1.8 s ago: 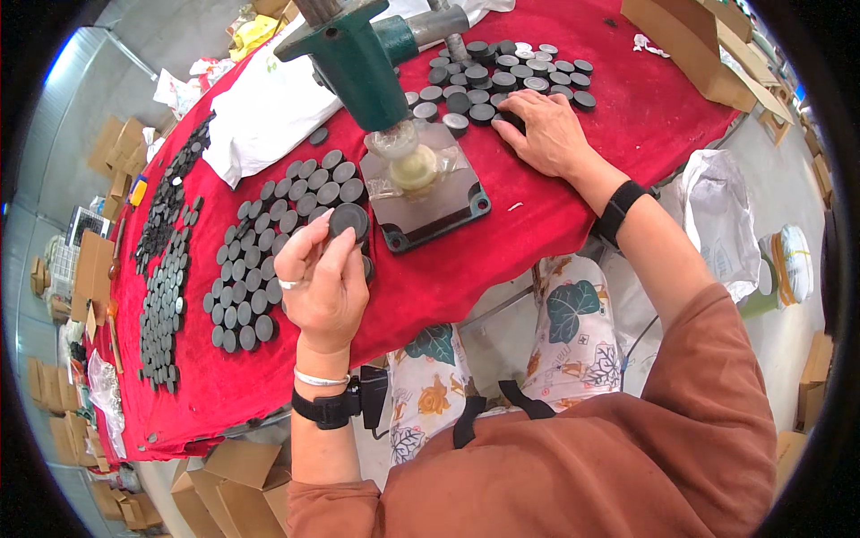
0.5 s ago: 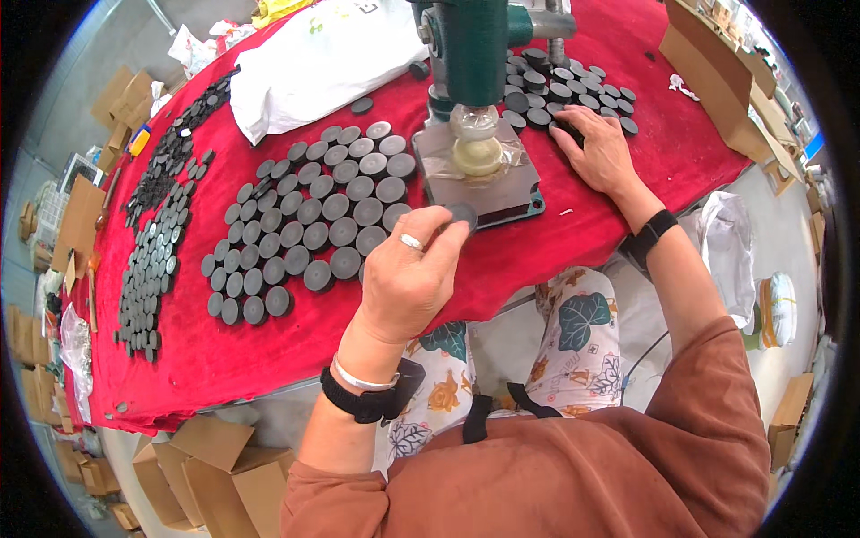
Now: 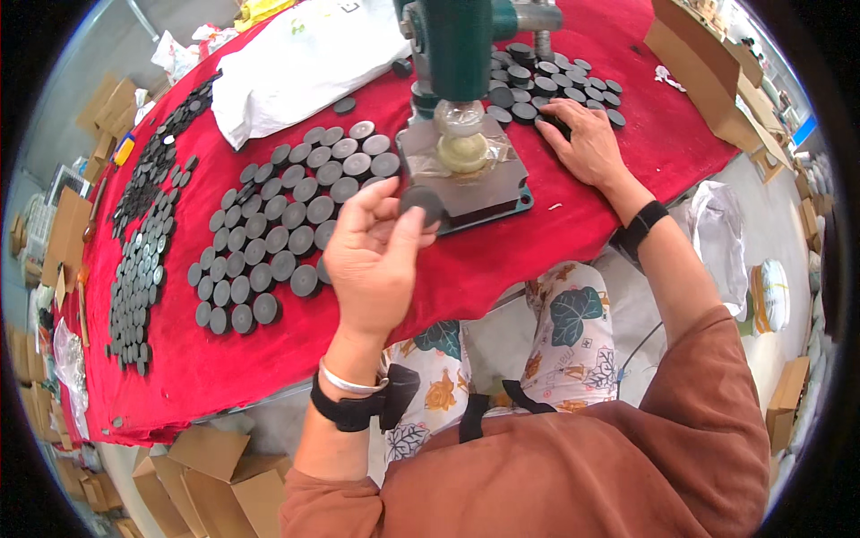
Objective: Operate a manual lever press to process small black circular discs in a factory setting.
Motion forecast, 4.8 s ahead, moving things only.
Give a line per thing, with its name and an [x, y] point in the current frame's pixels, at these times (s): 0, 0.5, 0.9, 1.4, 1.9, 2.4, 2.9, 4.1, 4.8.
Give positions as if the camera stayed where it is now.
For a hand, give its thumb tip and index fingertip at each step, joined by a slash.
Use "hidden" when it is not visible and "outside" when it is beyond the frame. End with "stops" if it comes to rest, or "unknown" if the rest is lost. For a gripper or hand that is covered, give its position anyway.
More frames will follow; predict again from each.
small black disc: [422, 206] [402, 194] [406, 195] [422, 156] [457, 150] [434, 148] [434, 151] [449, 144] [458, 154]
left hand: [415, 214]/[399, 180] [377, 190]/[389, 180] [385, 191]/[391, 183] [403, 171]/[401, 148] [445, 170]/[433, 144] [411, 166]/[396, 138] [406, 171]/[395, 141] [414, 128]/[422, 130] [470, 167]/[423, 116]
right hand: [542, 125]/[547, 109] [540, 125]/[546, 109] [539, 126]/[545, 110] [535, 125]/[540, 110] [531, 127]/[536, 111] [532, 126]/[537, 112] [530, 126]/[535, 113] [528, 126]/[532, 113] outside

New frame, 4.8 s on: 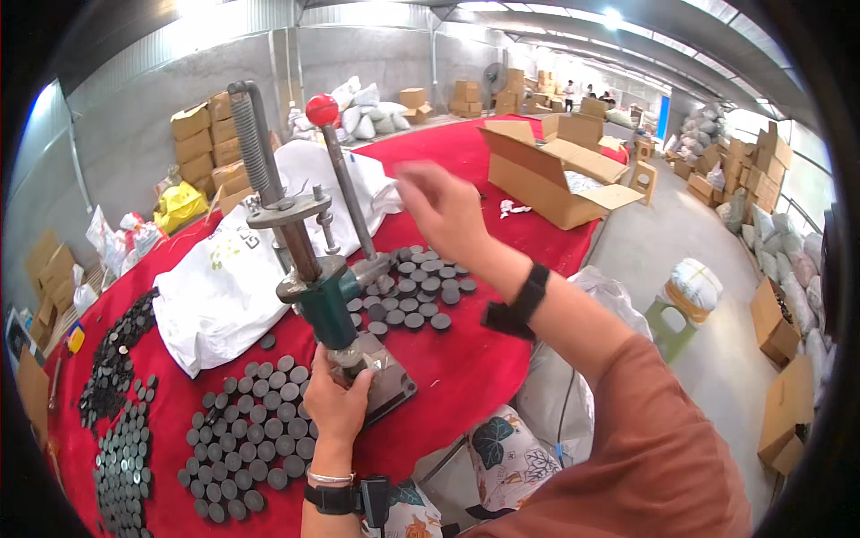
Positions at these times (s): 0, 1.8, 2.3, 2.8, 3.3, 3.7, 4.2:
metal press lever with red knob: [344, 182] [391, 265] [433, 301] [439, 335] [400, 298] [390, 263] [396, 268]
small black disc: [353, 371] [359, 373] [356, 375] [379, 367] stops
small black disc: [333, 448] [333, 448] [333, 448] [333, 448] [331, 455] [342, 387] [348, 370]
left hand: [367, 373]/[325, 344] [359, 364]/[317, 336] [356, 363]/[314, 333] [325, 369]/[282, 340] [336, 464]/[318, 443] [343, 393]/[315, 363] [352, 371]/[306, 341]
right hand: [399, 192]/[399, 177] [411, 165]/[424, 157] [473, 285]/[477, 277] [457, 375]/[476, 376] [441, 223]/[448, 221] [397, 176]/[409, 163] [411, 209]/[428, 185]

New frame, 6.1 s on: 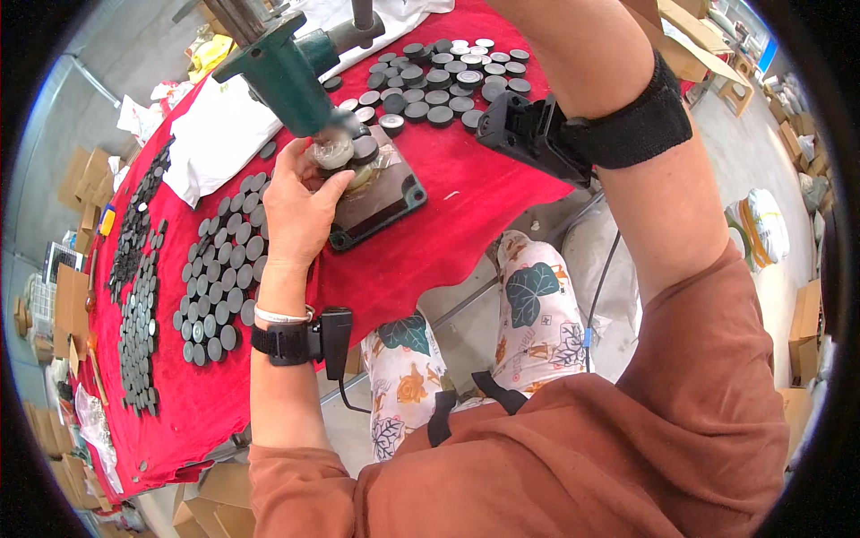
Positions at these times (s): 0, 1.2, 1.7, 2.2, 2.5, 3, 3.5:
metal press lever with red knob: [361, 11] [414, 59] outside outside hidden hidden hidden
small black disc: [336, 172] [347, 165] [347, 165] [325, 179] [310, 249] [318, 270] [378, 280]
left hand: [345, 174]/[307, 138] [318, 268]/[296, 247] [320, 225]/[294, 208] [333, 185]/[316, 173] [305, 258]/[321, 217] [304, 272]/[336, 239] [386, 283]/[373, 260]

